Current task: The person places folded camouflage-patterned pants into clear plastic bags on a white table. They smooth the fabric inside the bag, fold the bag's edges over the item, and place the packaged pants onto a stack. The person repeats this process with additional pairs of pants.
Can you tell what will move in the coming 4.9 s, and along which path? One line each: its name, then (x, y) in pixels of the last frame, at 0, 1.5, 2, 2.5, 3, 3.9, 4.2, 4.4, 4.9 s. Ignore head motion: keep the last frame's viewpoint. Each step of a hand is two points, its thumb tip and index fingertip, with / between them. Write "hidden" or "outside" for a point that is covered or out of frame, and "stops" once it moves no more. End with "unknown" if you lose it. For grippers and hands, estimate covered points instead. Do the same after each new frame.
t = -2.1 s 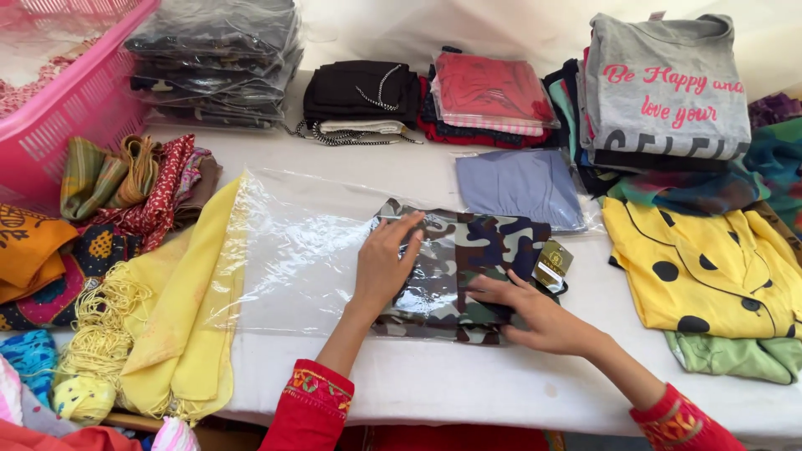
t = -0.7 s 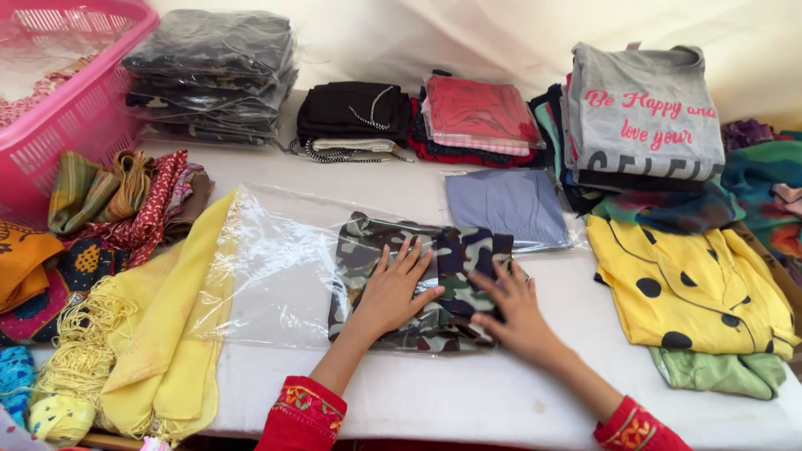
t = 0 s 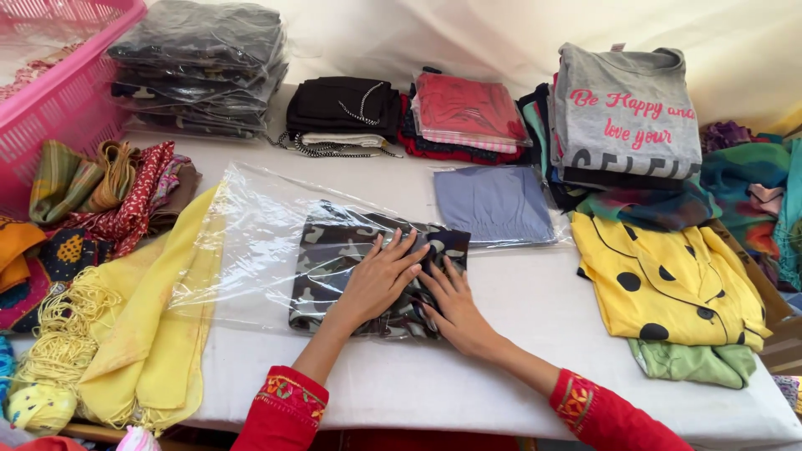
folded camouflage pants: (378, 273) (382, 267) (334, 260) (311, 262) (311, 265) (341, 278) stops
clear plastic bag: (313, 257) (319, 256) (324, 258) (322, 262) (318, 265) (343, 277) (342, 273) (342, 273) (352, 282)
left hand: (418, 268)/(425, 244) (418, 260)/(419, 245) (423, 255)/(426, 245) (406, 244)/(410, 230) (417, 272)/(402, 250) (436, 287)/(439, 274) (432, 289)/(435, 275) (431, 290)/(435, 274) (379, 243)/(381, 221)
right hand: (421, 309)/(419, 269) (412, 330)/(404, 305) (362, 313)/(345, 291) (375, 291)/(360, 263) (379, 307)/(371, 288) (305, 241)/(304, 210) (290, 241)/(307, 196) (281, 244)/(299, 194) (393, 313)/(376, 278)

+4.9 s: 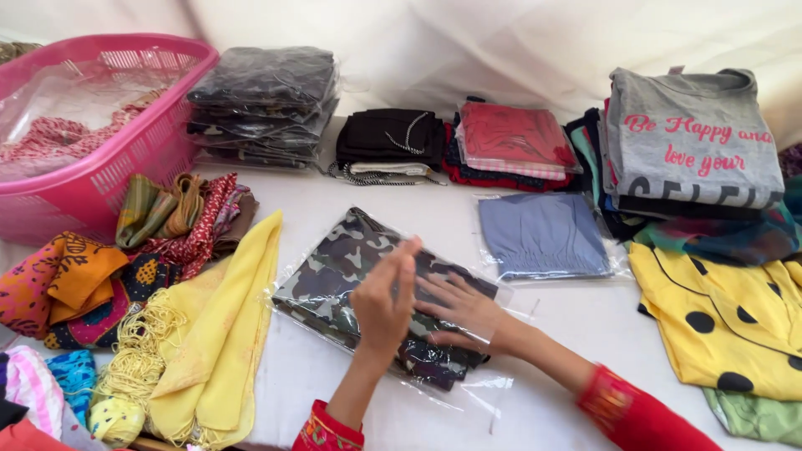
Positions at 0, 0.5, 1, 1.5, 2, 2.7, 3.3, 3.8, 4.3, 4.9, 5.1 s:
folded camouflage pants: (380, 296) (382, 283) (377, 283) (377, 282) (376, 279) (373, 279) (374, 278) (376, 277) (377, 279) (367, 273) (358, 269)
clear plastic bag: (392, 303) (395, 294) (390, 293) (388, 291) (388, 289) (385, 288) (386, 287) (388, 285) (390, 289) (385, 287) (381, 285)
left hand: (420, 265)/(421, 243) (440, 261)/(433, 246) (442, 265)/(436, 251) (444, 264)/(439, 252) (448, 265)/(443, 255) (449, 265)/(444, 259) (449, 264)/(444, 259) (449, 264)/(444, 258) (451, 266)/(446, 260) (457, 274)/(451, 269) (459, 277)/(451, 272)
right hand: (430, 333)/(413, 298) (485, 366)/(481, 317) (491, 341)/(489, 326) (494, 336)/(478, 324) (440, 335)/(439, 313) (480, 388)/(475, 374) (460, 323)/(458, 313) (444, 320)/(433, 308) (444, 317)/(434, 306) (445, 343)/(440, 321) (435, 337)/(429, 324)

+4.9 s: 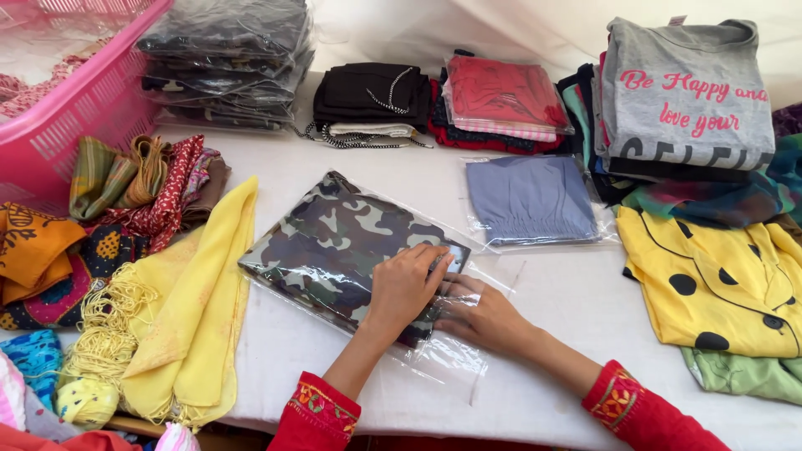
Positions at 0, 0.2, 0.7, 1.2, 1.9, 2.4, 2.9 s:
folded camouflage pants: (356, 258) (346, 253) (356, 259) (355, 263) (362, 254) (385, 270) (386, 277)
clear plastic bag: (375, 273) (370, 271) (377, 274) (375, 280) (372, 267) (389, 277) (389, 282)
left hand: (450, 259)/(444, 253) (452, 262)/(444, 257) (448, 256)/(445, 252) (455, 285)/(438, 250) (438, 408)/(432, 379) (375, 386)/(363, 357) (354, 384)/(299, 354)
right hand: (438, 329)/(433, 307) (428, 322)/(422, 309) (429, 310)/(428, 279) (528, 291)/(518, 280) (479, 322)/(465, 277) (492, 293)/(485, 296) (486, 298)/(485, 265)

